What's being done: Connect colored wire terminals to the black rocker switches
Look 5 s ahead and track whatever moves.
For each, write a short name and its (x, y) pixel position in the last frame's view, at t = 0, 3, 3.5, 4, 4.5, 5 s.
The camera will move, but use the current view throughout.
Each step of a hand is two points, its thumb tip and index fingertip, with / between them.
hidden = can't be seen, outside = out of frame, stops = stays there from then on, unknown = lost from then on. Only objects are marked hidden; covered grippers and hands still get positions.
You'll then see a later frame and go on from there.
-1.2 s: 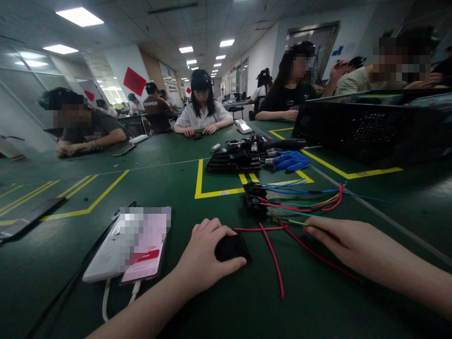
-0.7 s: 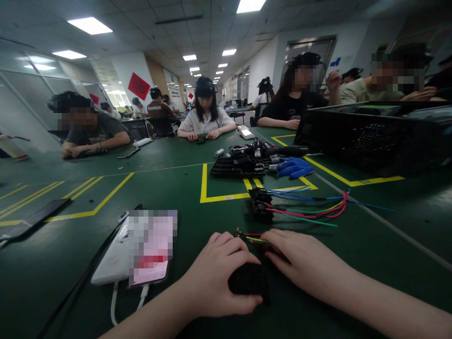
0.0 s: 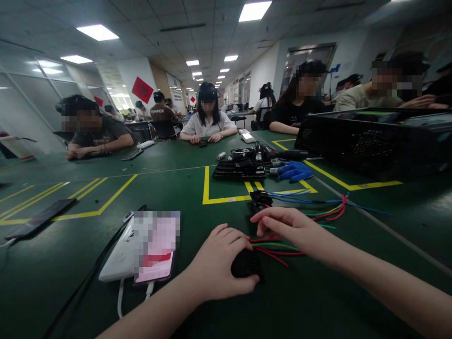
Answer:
black rocker switch: (246, 264) (213, 221) stops
black rocker switch with green lead: (257, 209) (242, 267) (242, 268) (241, 265) (244, 257) (248, 259)
bunch of red and yellow wires: (267, 248) (209, 220) stops
red wire with terminal: (318, 215) (323, 247) (325, 246) (328, 244) (306, 253) (303, 254)
red wire with terminal: (321, 220) (331, 255) (334, 255) (337, 253) (304, 262) (297, 259)
green-yellow wire with black sleeve: hidden (319, 244) (322, 244) (327, 241) (344, 237) (315, 244)
right hand: (255, 220)/(247, 226) (255, 278)/(245, 258) (255, 278)/(246, 260) (254, 257)/(255, 261) (260, 244)/(273, 259) (268, 251)/(293, 263)

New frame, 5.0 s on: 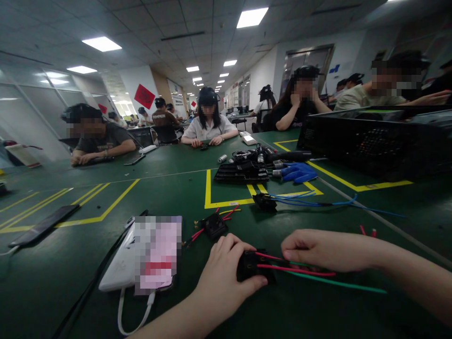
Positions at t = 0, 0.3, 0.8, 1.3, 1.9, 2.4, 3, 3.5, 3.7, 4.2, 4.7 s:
red wire with terminal: (311, 262) (305, 240) (303, 246) (312, 239) (304, 223) (317, 234) (303, 233) (308, 244) (309, 225) (311, 241) (316, 226)
green-yellow wire with black sleeve: (322, 251) (307, 255) (301, 256) stops
left hand: (261, 284)/(256, 257) (264, 287)/(255, 258) (260, 284)/(257, 256) (262, 284)/(256, 257) (263, 286)/(255, 257) (261, 284)/(255, 258) (259, 284)/(254, 258) (265, 285)/(255, 258) (266, 286)/(255, 259) stops
right hand: (274, 258)/(301, 270) (275, 239)/(286, 251) (277, 251)/(293, 264) (280, 244)/(299, 256) (276, 231)/(290, 244) (282, 234)/(299, 252) (274, 233)/(285, 249) (283, 244)/(299, 260) (280, 231)/(291, 244) (287, 243)/(300, 257) (286, 235)/(292, 249)

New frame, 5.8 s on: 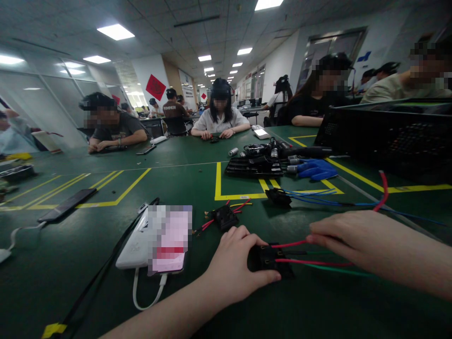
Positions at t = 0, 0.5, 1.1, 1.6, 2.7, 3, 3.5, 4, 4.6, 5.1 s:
red wire with terminal: (339, 231) (340, 232) (332, 229) (334, 226) (333, 232) (337, 222) (321, 226) (336, 242) (337, 231) (330, 233)
right hand: (304, 234)/(318, 251) (307, 233)/(325, 251) (307, 236)/(332, 252) (304, 231)/(318, 247) (327, 236)/(304, 243) (306, 227)/(316, 240) (297, 229)/(316, 245) (291, 243)/(301, 256) (300, 239)/(303, 252) (294, 240)/(312, 256)

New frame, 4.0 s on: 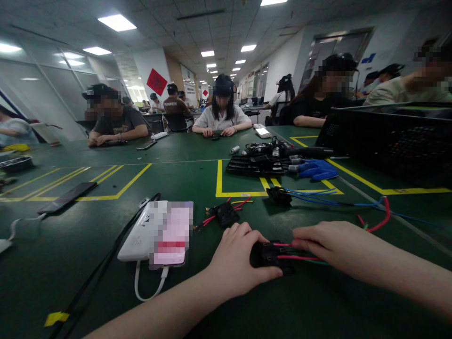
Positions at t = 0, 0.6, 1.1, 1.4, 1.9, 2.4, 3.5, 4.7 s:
red wire with terminal: (335, 240) (337, 229) (330, 231) (336, 232) (328, 228) (332, 233) (324, 224) (320, 239)
right hand: (291, 241)/(300, 254) (300, 236)/(303, 249) (295, 237)/(311, 253) (303, 236)/(309, 253) (301, 235)/(308, 251) (301, 237)/(306, 251) (301, 232)/(302, 246) (293, 232)/(284, 237)

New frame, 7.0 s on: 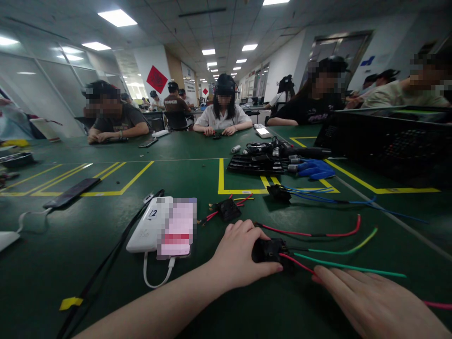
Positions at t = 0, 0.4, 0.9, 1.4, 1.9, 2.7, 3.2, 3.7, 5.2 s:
red wire with terminal: (346, 287) (352, 278) (352, 279) (352, 280) (348, 298) (348, 297) (351, 288) (353, 284) (356, 305)
right hand: (349, 292)/(309, 278) (353, 289)/(306, 269) unknown

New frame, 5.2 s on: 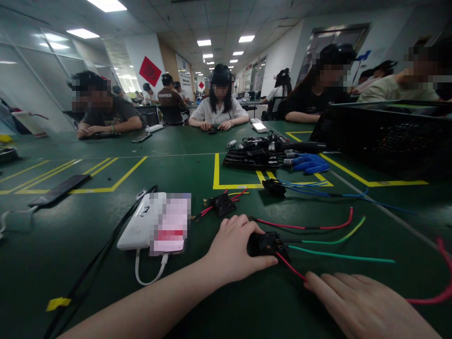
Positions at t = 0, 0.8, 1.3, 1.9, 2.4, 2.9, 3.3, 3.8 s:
red wire with terminal: (346, 295) (306, 230) stops
green-yellow wire with black sleeve: (323, 242) (323, 242) (325, 249) (331, 232) (332, 248) (332, 234) (329, 233) (334, 244)
left hand: (276, 265)/(262, 241) (271, 266)/(260, 241) (266, 266)/(263, 241) (269, 264)/(259, 241) stops
right hand: (347, 296)/(304, 281) (286, 224)/(277, 227) (287, 248)/(296, 263) (303, 230)/(330, 253) (300, 245)/(312, 262) (300, 235)/(322, 254) (302, 232)/(317, 251) (303, 240)/(313, 257)

